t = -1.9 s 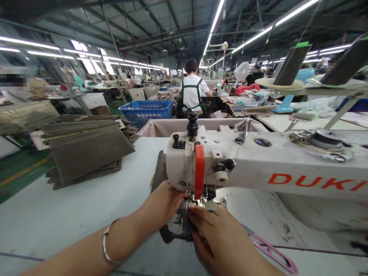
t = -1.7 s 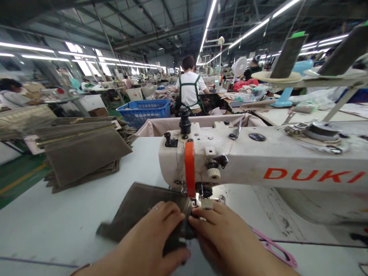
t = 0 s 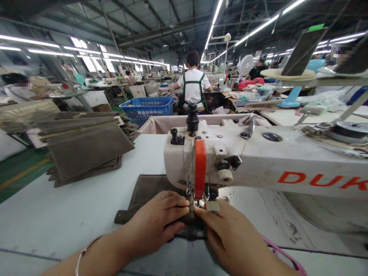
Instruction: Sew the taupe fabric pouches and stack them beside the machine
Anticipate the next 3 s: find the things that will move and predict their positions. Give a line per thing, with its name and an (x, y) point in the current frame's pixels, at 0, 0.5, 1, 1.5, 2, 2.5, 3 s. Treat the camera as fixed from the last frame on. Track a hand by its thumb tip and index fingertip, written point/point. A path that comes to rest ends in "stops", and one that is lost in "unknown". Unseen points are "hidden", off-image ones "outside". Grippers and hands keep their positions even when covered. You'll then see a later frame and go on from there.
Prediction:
taupe fabric pouch: (160, 199) (160, 190) (157, 197) (158, 187) (159, 186) (160, 185) (161, 183)
left hand: (183, 223)/(193, 215) (180, 218)/(187, 217) (188, 220)/(195, 224) (190, 206)/(194, 211) (191, 203)/(194, 207) (191, 201)/(194, 205) (188, 201)/(193, 205)
right hand: (211, 225)/(195, 217) (211, 212)/(209, 217) (202, 227)/(191, 222) (203, 212)/(194, 212) (203, 209)/(194, 207) stops

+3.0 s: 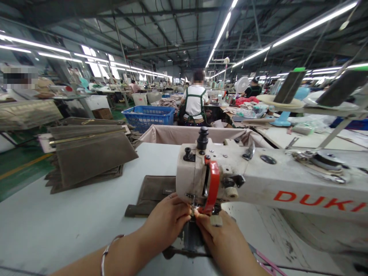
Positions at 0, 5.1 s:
left hand: (187, 214)/(191, 219) (185, 200)/(188, 198)
right hand: (200, 221)/(192, 218) (193, 242)/(186, 237)

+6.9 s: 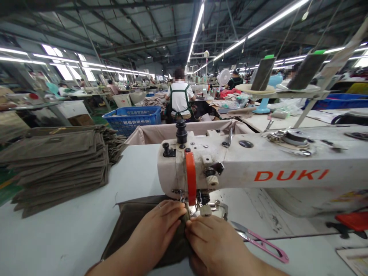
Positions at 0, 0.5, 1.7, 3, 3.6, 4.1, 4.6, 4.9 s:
taupe fabric pouch: (147, 226) (148, 224) (148, 226) (153, 207) stops
left hand: (177, 220)/(189, 212) (176, 219)/(189, 212) (176, 239)/(194, 224) (181, 227)/(190, 225) (184, 227)/(193, 232) (184, 228)/(190, 232) (184, 231)/(190, 238) (181, 231)/(191, 233)
right hand: (191, 247)/(185, 238) (191, 248)/(183, 241) (194, 253)/(193, 259) (206, 241)/(190, 240) (204, 245)/(192, 247) (205, 241)/(193, 245) (207, 246)/(189, 241) (207, 248)/(185, 238)

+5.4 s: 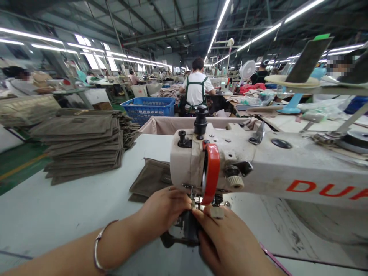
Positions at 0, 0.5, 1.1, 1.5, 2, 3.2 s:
taupe fabric pouch: (160, 182) (161, 180) (173, 246) (167, 242) (163, 251) (163, 253)
left hand: (189, 207)/(193, 212) (184, 196)/(192, 199) (184, 218)/(196, 218) (157, 216)/(149, 206) unknown
right hand: (206, 234)/(191, 215) (204, 230)/(195, 220) (207, 236)/(191, 221) (204, 231)/(194, 226) (195, 272)/(198, 258) outside

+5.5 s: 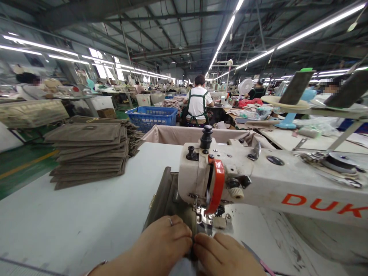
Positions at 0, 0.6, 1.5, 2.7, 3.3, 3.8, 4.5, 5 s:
taupe fabric pouch: (171, 205) (171, 188) (156, 213) (152, 248) (151, 248) (155, 225) (167, 197) (167, 194)
left hand: (190, 246)/(193, 252) (189, 210)/(195, 216) (182, 237)/(182, 235) outside/(198, 232) outside/(198, 265) (187, 264)/(200, 245) (183, 225)/(191, 222) (184, 223)/(189, 227)
right hand: (200, 255)/(194, 246) (205, 241)/(195, 229) (206, 248)/(191, 232) (195, 267)/(192, 248) (199, 266)/(195, 255) (209, 249)/(194, 231) (218, 228)/(210, 225) (214, 224)/(214, 230)

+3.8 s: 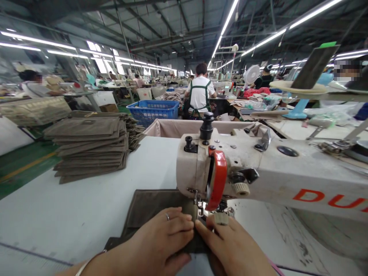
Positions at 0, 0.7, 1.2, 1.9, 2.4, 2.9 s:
taupe fabric pouch: (156, 218) (167, 191) (168, 188) (162, 197) (164, 191) (164, 189)
left hand: (188, 255)/(201, 238) (184, 218)/(193, 215) (185, 216)/(191, 220) (194, 220)/(196, 226) (193, 211)/(195, 213) (192, 210)/(194, 212)
right hand: (211, 241)/(195, 224) (221, 221)/(212, 218) (216, 217)/(217, 223) (208, 228)/(201, 232) (208, 219)/(200, 219) (207, 217)/(199, 216)

